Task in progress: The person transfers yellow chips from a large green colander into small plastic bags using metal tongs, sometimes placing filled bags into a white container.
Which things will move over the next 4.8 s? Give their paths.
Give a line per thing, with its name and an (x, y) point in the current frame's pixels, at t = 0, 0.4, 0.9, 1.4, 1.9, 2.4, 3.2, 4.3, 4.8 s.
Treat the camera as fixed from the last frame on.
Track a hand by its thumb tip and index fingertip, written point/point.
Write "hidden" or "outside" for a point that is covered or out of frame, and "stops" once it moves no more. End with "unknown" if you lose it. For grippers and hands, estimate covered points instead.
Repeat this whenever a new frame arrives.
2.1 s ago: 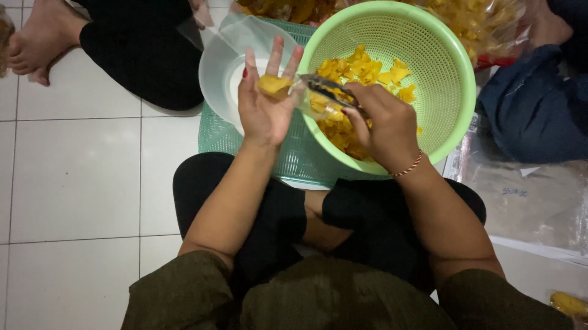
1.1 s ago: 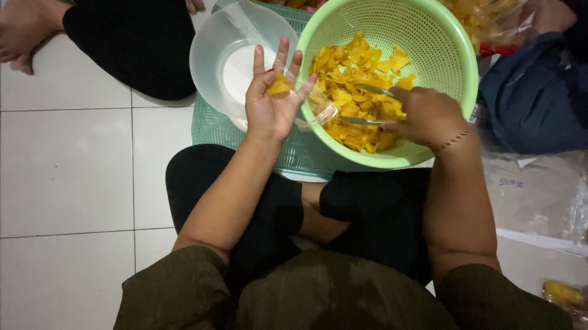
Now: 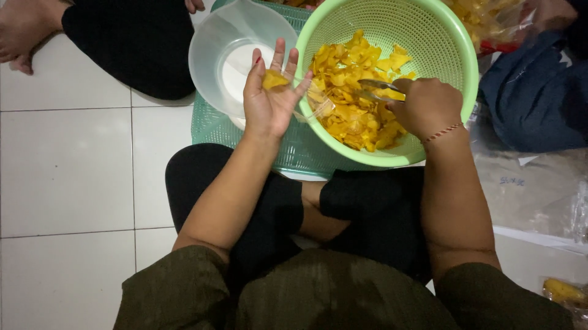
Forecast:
metal tongs: (382, 92) (385, 86) (383, 91) (393, 80) (363, 101) (347, 91) (354, 99) (333, 96) (364, 51)
small clear plastic bag: (283, 84) (273, 80) (280, 82) (276, 80) (276, 81) (277, 84) (271, 83) (279, 76) (271, 61)
yellow chip: hidden hidden hidden (344, 65) (308, 97) (294, 95) (295, 97) hidden hidden
left hand: (260, 62)/(256, 54) (247, 59)/(245, 47) (255, 59)/(253, 52) (252, 57)/(250, 50) (251, 58)/(251, 49) (251, 58)/(259, 54) (244, 55)/(250, 50) (296, 77)/(307, 51) (285, 69)/(290, 46)
right hand: (392, 105)/(402, 89) (400, 102)/(399, 79) (394, 107)/(403, 83) (405, 99)/(403, 73) (380, 117)/(374, 92) (365, 107)/(362, 75) (371, 113)/(369, 84) (339, 111)/(343, 80) (355, 97)/(366, 69)

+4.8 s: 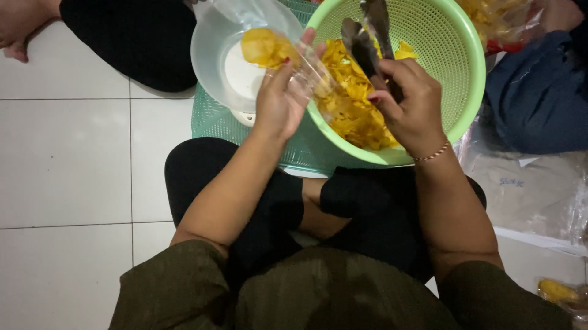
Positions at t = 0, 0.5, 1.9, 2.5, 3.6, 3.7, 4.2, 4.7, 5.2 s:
metal tongs: (372, 46) (363, 51) (418, 38) (401, 77) (391, 86) (390, 84) (404, 101) (380, 97) (396, 81)
small clear plastic bag: (276, 55) (296, 70) (288, 84) (288, 85) (285, 81) (283, 81) (265, 71) (279, 78) (282, 82)
yellow chip: hidden hidden hidden hidden hidden hidden (335, 90) (296, 91) (297, 96)
left hand: (290, 63)/(296, 39) (280, 60)/(301, 38) (254, 49)/(262, 48) (255, 51)/(260, 49) (252, 49)/(257, 46) (251, 48)/(257, 45) (227, 45)/(238, 37) (240, 48)/(250, 47) (247, 49)/(256, 46)
right hand: (362, 93)/(373, 65) (353, 111)/(354, 107) (417, 61)/(438, 47) (418, 93)/(423, 96) (404, 100)/(414, 86) (403, 96)/(411, 86) (418, 118)/(407, 92) (394, 115)/(390, 82) (401, 95)/(418, 89)

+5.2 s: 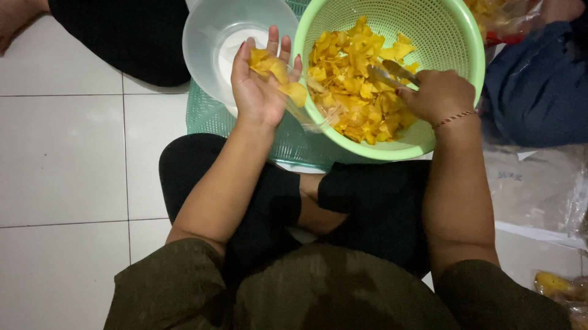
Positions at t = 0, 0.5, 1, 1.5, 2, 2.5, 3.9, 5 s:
metal tongs: (397, 77) (418, 91) (384, 82) (397, 71) (411, 75) (398, 85) (376, 104) (329, 94)
small clear plastic bag: (281, 79) (284, 80) (285, 79) (285, 79) (284, 81) (284, 83) (277, 77) (276, 67)
left hand: (244, 45)/(254, 42) (247, 47)/(256, 42) (247, 47)/(254, 41) (247, 46)/(249, 41) (253, 52)/(250, 40) (250, 51)/(252, 43) (232, 51)/(252, 45) (255, 52)/(267, 34)
right hand: (402, 91)/(419, 86) (426, 113)/(441, 80) (394, 105)/(411, 69) (411, 92)/(426, 71) (429, 93)/(431, 72) (415, 97)/(420, 80) (396, 116)/(394, 89) (351, 102)/(351, 84)

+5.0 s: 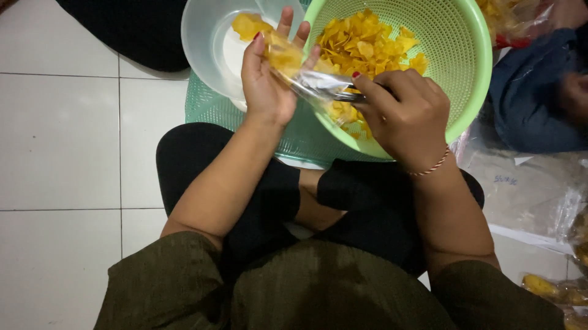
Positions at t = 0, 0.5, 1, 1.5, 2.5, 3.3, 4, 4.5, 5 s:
metal tongs: (335, 88) (360, 85) (381, 80) (374, 84) (412, 72) (395, 70) (369, 95) (362, 94) (383, 89)
small clear plastic bag: (280, 57) (268, 50) (269, 52) (270, 52) (269, 55) (274, 59) stops
yellow chip: hidden hidden hidden hidden (352, 52) (282, 62) (283, 64) (282, 67) (286, 65)
left hand: (259, 39)/(272, 21) (246, 33)/(254, 23) (231, 31)/(243, 14) (232, 32)/(243, 12) (234, 30)/(247, 12) (237, 30)/(253, 9) (237, 31)/(255, 11) (237, 34)/(254, 13) (240, 32)/(260, 12)
right hand: (357, 98)/(359, 79) (372, 105)/(376, 66) (402, 95)/(399, 81) (398, 96)/(393, 91) (420, 88)/(422, 61) (414, 90)/(416, 62) (382, 106)/(384, 89) (386, 105)/(384, 89) (397, 108)/(400, 74)

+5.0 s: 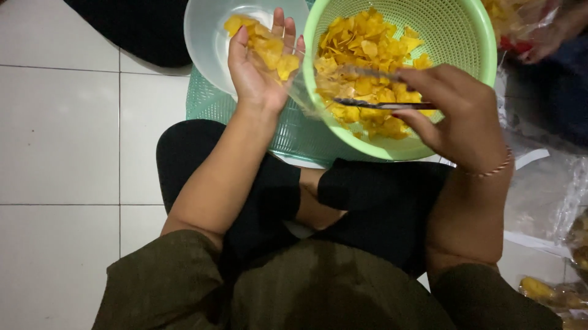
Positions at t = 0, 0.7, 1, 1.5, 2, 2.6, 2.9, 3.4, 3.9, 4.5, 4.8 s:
metal tongs: (384, 91) (460, 35) (522, 46) (529, 67) (523, 43) (493, 27) (521, 31) (473, 43) (428, 46) (449, 52) (408, 89)
small clear plastic bag: (276, 57) (366, 79) (412, 67) (405, 76) (278, 55) (290, 74) (296, 63) (275, 64) (257, 73) stops
yellow chip: hidden hidden hidden hidden hidden hidden hidden hidden hidden (393, 33) (340, 88)
left hand: (242, 32)/(262, 12) (331, 47)/(363, 39) (368, 57)/(378, 65) (402, 55)/(407, 43) (287, 47)/(284, 46) (320, 118)/(312, 85) (309, 100)/(305, 77) (301, 106)/(301, 84) (308, 139)/(302, 90) (281, 103)/(282, 97) (280, 98)/(276, 99)
right hand: (398, 110)/(402, 76) (429, 102)/(438, 64) (460, 70)/(463, 68) (468, 80)/(482, 60) (470, 64)/(467, 57) (449, 68)/(445, 63) (505, 63)/(481, 58) (479, 62)/(471, 43) (437, 67)/(456, 45) (454, 77)/(465, 44) (416, 108)/(420, 76)

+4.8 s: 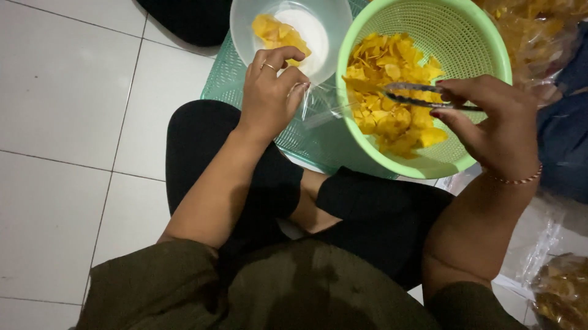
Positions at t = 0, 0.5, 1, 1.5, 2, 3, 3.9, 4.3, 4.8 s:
metal tongs: (430, 97) (390, 109) (362, 90) (435, 81) (421, 86) (423, 108) (409, 113) (435, 94) (350, 95)
yellow chip: (364, 86) (335, 102) (323, 94) (311, 87) (310, 83) (310, 77) (315, 80) hidden hidden
yellow chip: hidden hidden hidden hidden hidden hidden hidden (389, 79) (313, 92)
left hand: (304, 85)/(301, 85) (302, 82)/(300, 79) (324, 108)/(329, 68) (316, 106)/(321, 101) (331, 117)/(325, 84) (300, 93)/(309, 89) (300, 93)/(315, 74) (305, 97)/(317, 75) (303, 98)/(318, 76)
right hand: (433, 117)/(444, 86) (412, 120)/(415, 96) (380, 106)/(387, 75) (445, 111)/(463, 80) (429, 103)/(442, 90) (436, 120)/(444, 110) (422, 126)/(429, 113) (438, 112)/(444, 90) (368, 102)/(371, 84)

